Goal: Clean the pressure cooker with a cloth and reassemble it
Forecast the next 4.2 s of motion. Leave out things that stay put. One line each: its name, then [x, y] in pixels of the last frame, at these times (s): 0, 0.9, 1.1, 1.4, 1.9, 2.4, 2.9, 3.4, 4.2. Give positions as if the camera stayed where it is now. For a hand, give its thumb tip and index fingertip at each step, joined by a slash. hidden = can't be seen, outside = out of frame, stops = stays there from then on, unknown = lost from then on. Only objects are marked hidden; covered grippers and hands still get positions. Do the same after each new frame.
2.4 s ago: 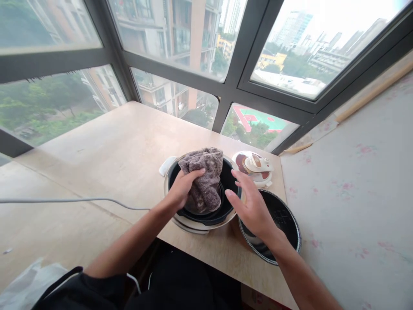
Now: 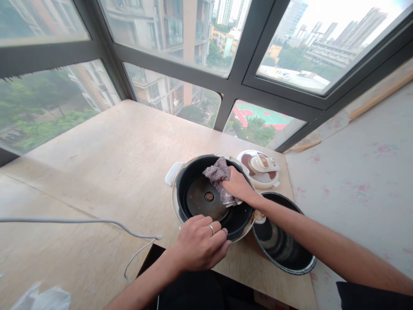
gray-purple cleaning cloth: [221, 179] [208, 210] [217, 209] [248, 186] [256, 201] [218, 193] [196, 187] [137, 152] [165, 223]
left hand: [229, 241]/[223, 238] [223, 240]/[231, 243] [216, 235]/[227, 237] [222, 228]/[219, 202] [275, 230]/[237, 184] [217, 204]/[184, 169] [202, 197]/[192, 174] [141, 159]/[121, 140] [161, 225]/[164, 192]
right hand: [224, 181]/[224, 174] [220, 224]/[210, 218] [236, 214]/[224, 211] [253, 194]/[249, 175] [265, 209]/[250, 192] [238, 202]/[227, 177] [207, 183]/[199, 172] [221, 170]/[216, 165] [259, 191]/[256, 185]

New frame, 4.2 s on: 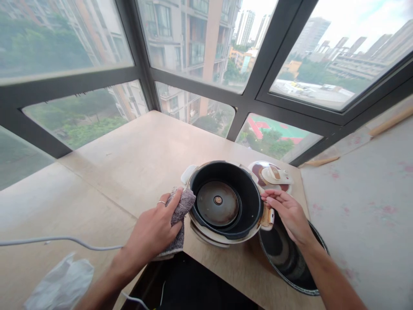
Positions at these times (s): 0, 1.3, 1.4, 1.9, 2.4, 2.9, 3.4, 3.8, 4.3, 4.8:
gray-purple cleaning cloth: [178, 215] [227, 155] [232, 157] [239, 158] [244, 161] [256, 169] [245, 149] [238, 159] [234, 160] [231, 158]
left hand: [175, 217]/[180, 189] [224, 157]/[236, 143] [234, 160]/[242, 146] [241, 165]/[245, 155] [244, 167]/[257, 161] [257, 176]/[271, 165] [249, 153]/[259, 139] [245, 167]/[246, 155] [243, 168]/[244, 158] [239, 161]/[238, 156]
right hand: [267, 197]/[265, 193] [271, 209]/[263, 200] stops

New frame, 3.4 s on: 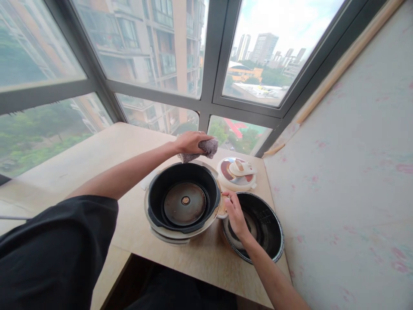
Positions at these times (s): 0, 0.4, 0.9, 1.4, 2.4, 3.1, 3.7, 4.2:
gray-purple cleaning cloth: [202, 149] [200, 160] [197, 161] [194, 159] stops
left hand: [205, 152]/[213, 138] [205, 165]/[208, 154] [205, 167]/[207, 158] [201, 161]/[202, 157] [203, 166]/[202, 160] [202, 158]/[199, 155] [204, 167]/[202, 157] [205, 164]/[204, 157]

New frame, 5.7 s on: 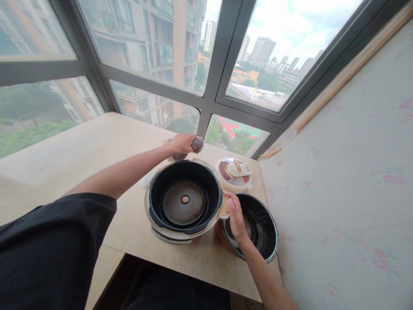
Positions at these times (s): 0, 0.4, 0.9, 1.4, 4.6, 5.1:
gray-purple cleaning cloth: [190, 147] [213, 155] [220, 169] [217, 166] hidden [154, 160]
left hand: [194, 151]/[196, 140] [214, 159]/[224, 149] [215, 174]/[229, 170] [215, 172]/[225, 167] unknown
right hand: [230, 201]/[225, 195] [229, 200]/[225, 195] [229, 201]/[224, 195] [229, 201]/[224, 195] [231, 203]/[225, 196] [288, 205]/[286, 199]

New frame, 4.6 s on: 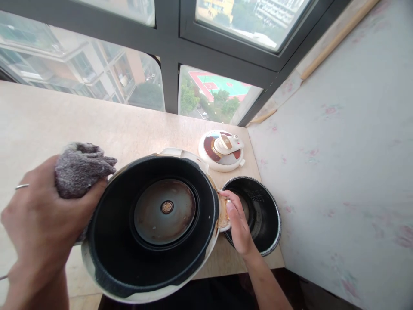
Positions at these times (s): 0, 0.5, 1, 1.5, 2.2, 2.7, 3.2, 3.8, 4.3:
gray-purple cleaning cloth: hidden [83, 176] [71, 184] [158, 215] [162, 197] [164, 231] [130, 216] [154, 175] [173, 190]
pressure cooker body: [154, 224] [157, 216] [159, 219] [166, 224] [163, 224] [164, 225] [165, 229] [165, 228] [164, 232]
right hand: [230, 205]/[220, 194] [324, 215]/[309, 195] unknown

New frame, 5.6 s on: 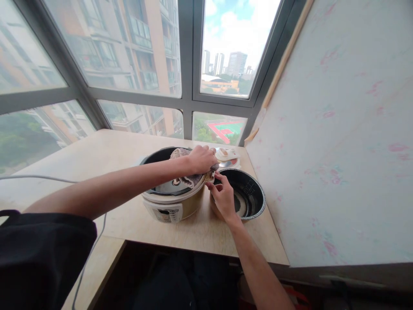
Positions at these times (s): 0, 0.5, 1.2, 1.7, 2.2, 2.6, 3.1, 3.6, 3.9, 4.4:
gray-purple cleaning cloth: [194, 164] [204, 166] [187, 176] [186, 177] [170, 165] [195, 174] [233, 170] [222, 172] [216, 178] [226, 175]
left hand: [210, 164]/[212, 163] [205, 170]/[214, 166] [192, 179]/[205, 173] [184, 178]/[197, 169] [174, 155]/[176, 143] [199, 164]/[197, 155] [215, 189]/[211, 160] [179, 184]/[181, 173] [179, 184]/[181, 177] [180, 184]/[181, 182]
right hand: [207, 182]/[213, 174] [207, 181]/[213, 175] [208, 180]/[212, 175] [207, 180]/[214, 173] [207, 176]/[212, 162] [189, 180]/[206, 149] [225, 165]/[233, 147] [219, 170]/[209, 159] [219, 177]/[205, 179] [231, 174]/[212, 166]

